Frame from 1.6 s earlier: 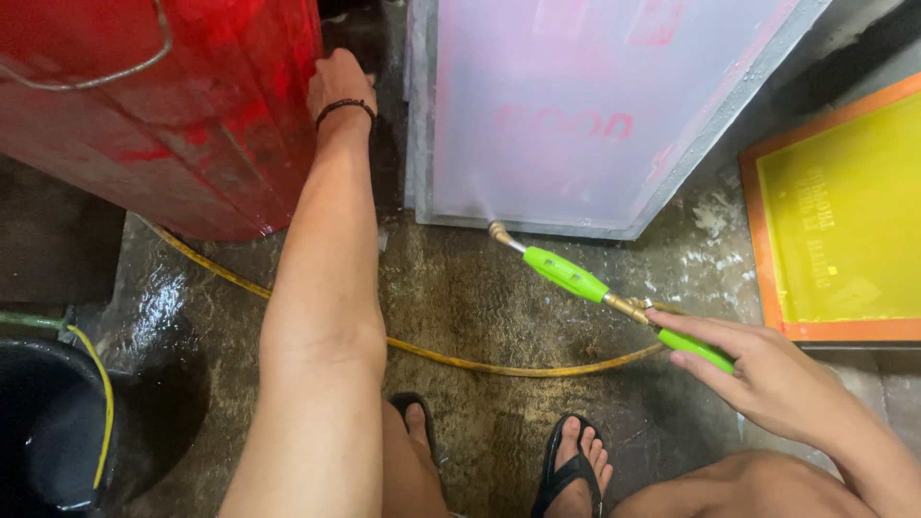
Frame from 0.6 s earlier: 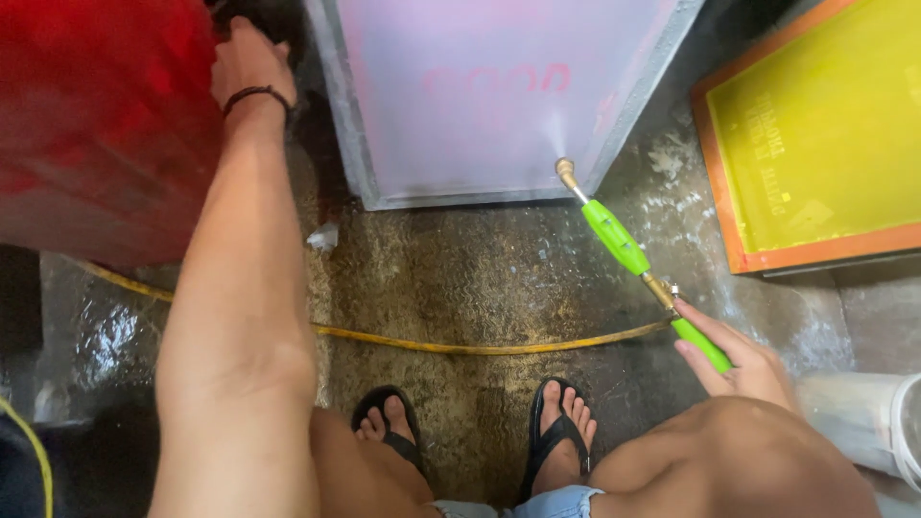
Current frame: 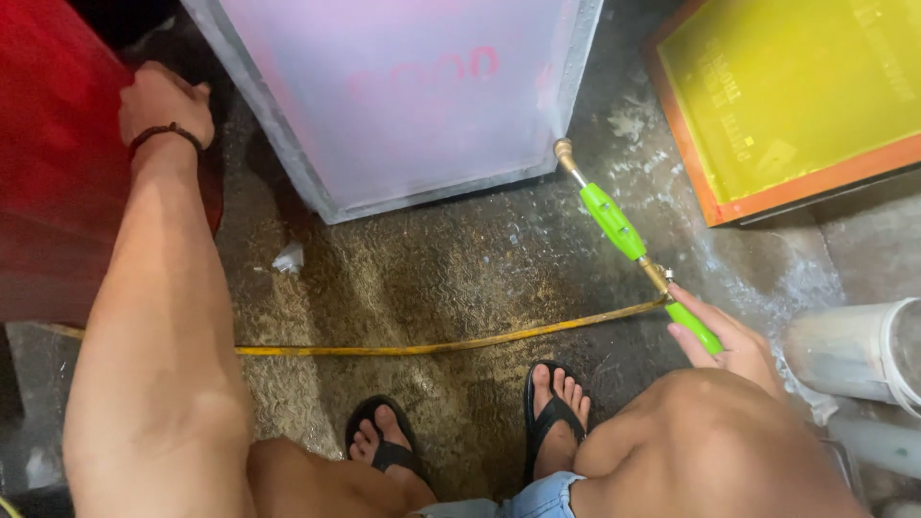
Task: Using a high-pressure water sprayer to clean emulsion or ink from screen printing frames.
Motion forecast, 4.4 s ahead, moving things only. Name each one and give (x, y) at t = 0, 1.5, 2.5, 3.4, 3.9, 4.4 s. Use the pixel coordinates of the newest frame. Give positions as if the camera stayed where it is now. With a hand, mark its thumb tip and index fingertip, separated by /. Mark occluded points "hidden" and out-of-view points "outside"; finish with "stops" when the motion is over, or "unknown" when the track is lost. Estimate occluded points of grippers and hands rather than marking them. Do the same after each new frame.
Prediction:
green and brass spray wand with yellow hose: (639, 256) (619, 247) (605, 236) stops
left hand: (203, 87)/(192, 92) (637, 194)/(616, 211) (623, 193)/(607, 205) (621, 195)/(604, 206) stops
right hand: (675, 331)/(669, 292) (647, 329)/(631, 319) (632, 315)/(643, 290) (630, 314)/(639, 291) stops

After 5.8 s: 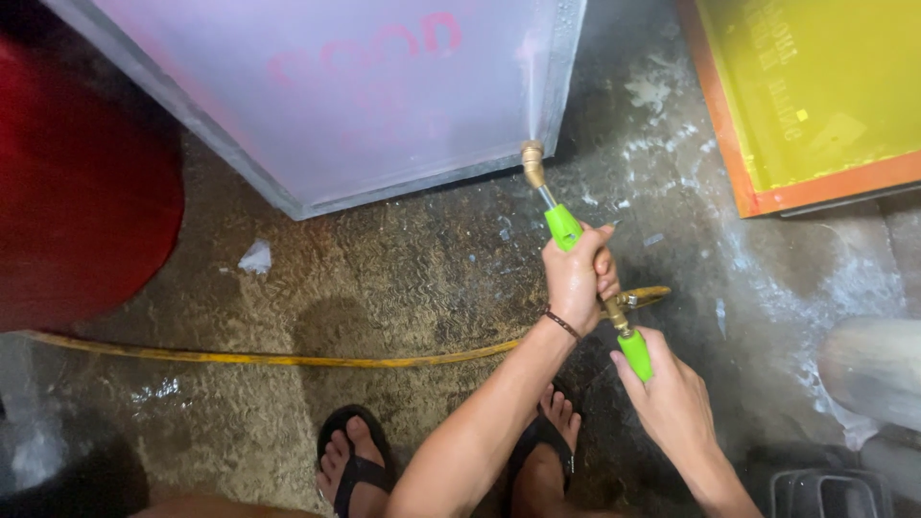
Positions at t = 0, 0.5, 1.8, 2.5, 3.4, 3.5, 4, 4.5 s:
left hand: (612, 231)/(591, 242) (611, 231)/(591, 241) (625, 242)/(605, 258) (618, 241)/(598, 261) (601, 234)/(584, 244) stops

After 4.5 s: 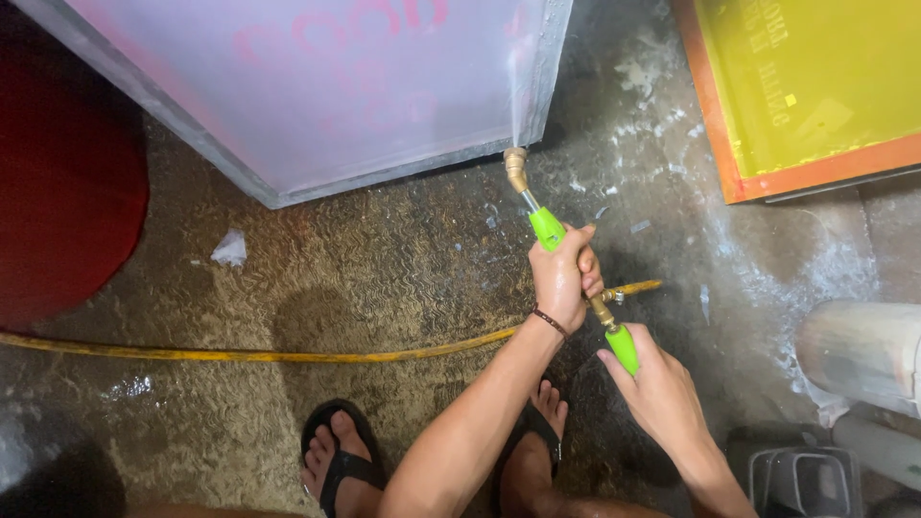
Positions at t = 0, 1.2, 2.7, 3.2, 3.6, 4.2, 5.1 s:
green and brass spray wand with yellow hose: (574, 269) (559, 273) (490, 281) (512, 273) (576, 207) (599, 147) (735, 59)
left hand: (592, 231)/(574, 241) (567, 231)/(551, 242) (484, 238)/(475, 253) (510, 229)/(504, 243) (616, 141)/(578, 169) (704, 45)/(630, 95) outside
right hand: (602, 358)/(618, 341) (587, 355)/(602, 325) (542, 349)/(541, 314) (550, 352)/(558, 316) (574, 309)/(588, 277) (578, 283)/(601, 236) (699, 279)/(719, 174)

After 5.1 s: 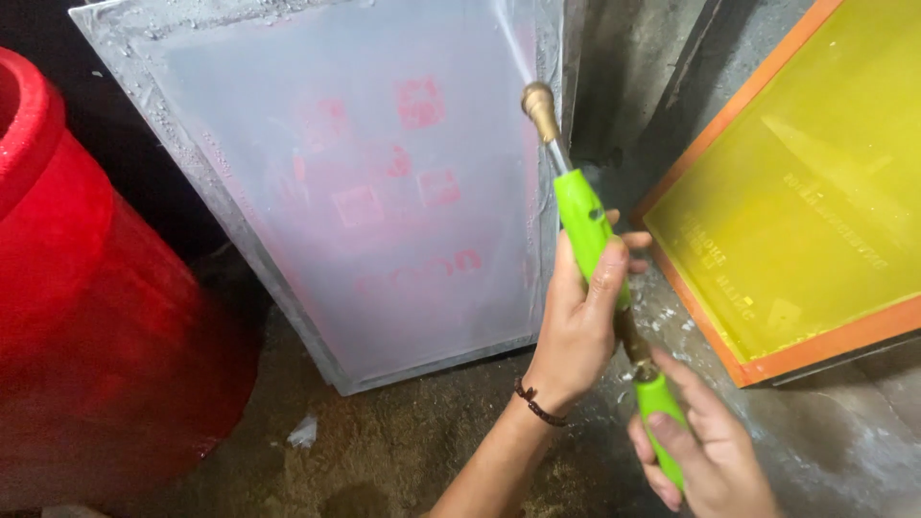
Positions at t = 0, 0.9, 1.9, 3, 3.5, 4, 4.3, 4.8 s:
green and brass spray wand with yellow hose: (613, 295) (658, 215) (661, 220) (632, 225) (644, 208) stops
left hand: (619, 253)/(619, 233) (604, 321)/(615, 348) (606, 323)/(618, 350) (661, 146)/(637, 157) stops
right hand: (648, 420)/(648, 352) (728, 334)/(678, 288) (726, 350)/(683, 283) (708, 364)/(637, 354) (656, 348)/(672, 309) stops

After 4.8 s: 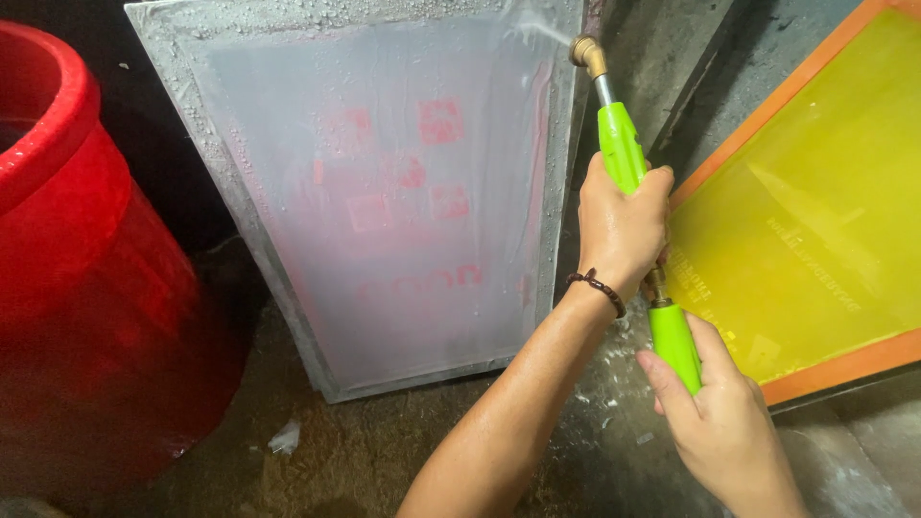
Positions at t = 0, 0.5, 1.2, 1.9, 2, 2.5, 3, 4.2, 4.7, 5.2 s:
green and brass spray wand with yellow hose: (643, 230) (640, 237) (637, 242) (636, 235) (636, 235) (633, 237) (626, 234) (452, 241) (403, 250) (385, 262)
left hand: (661, 175)/(642, 179) (656, 184)/(638, 187) (651, 191)/(634, 192) (651, 185)/(633, 185) (650, 185)/(633, 187) (648, 188)/(631, 188) (636, 188)/(619, 190) (431, 189)/(420, 190) (373, 197)/(362, 199) (351, 208)/(342, 213)
right hand: (648, 361)/(666, 325) (645, 364)/(660, 328) (644, 366)/(659, 323) (643, 363)/(659, 328) (644, 365)/(658, 329) (643, 364)/(658, 329) (637, 364)/(652, 326) (506, 374)/(525, 315) (469, 378)/(482, 318) (457, 389)/(472, 324)

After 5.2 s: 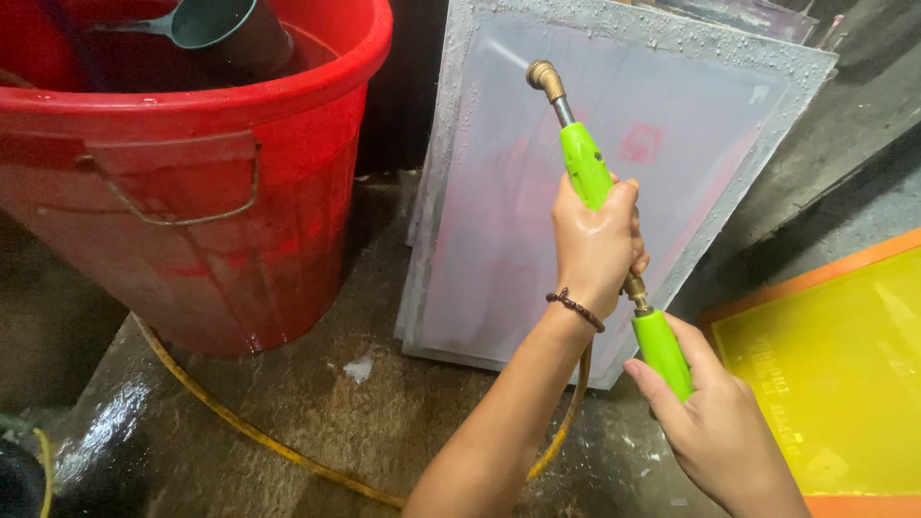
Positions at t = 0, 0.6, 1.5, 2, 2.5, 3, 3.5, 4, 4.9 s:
green and brass spray wand with yellow hose: (617, 243) (608, 265) (596, 292) (614, 294) (587, 296) (602, 296) (581, 291) (541, 325) (522, 376)
left hand: (629, 189)/(614, 190) (616, 211)/(601, 214) (601, 252)/(585, 245) (635, 248)/(612, 242) (593, 257)/(577, 249) (612, 258)/(593, 248) (596, 250)/(575, 244) (548, 283)/(529, 285) (525, 341)/(511, 350)
right hand: (635, 373)/(653, 324) (627, 387)/(643, 337) (628, 380)/(606, 380) (669, 386)/(626, 402) (621, 401)/(623, 363) (638, 409)/(610, 371) (629, 399)/(587, 359) (593, 415)/(562, 385) (562, 453)/(550, 420)

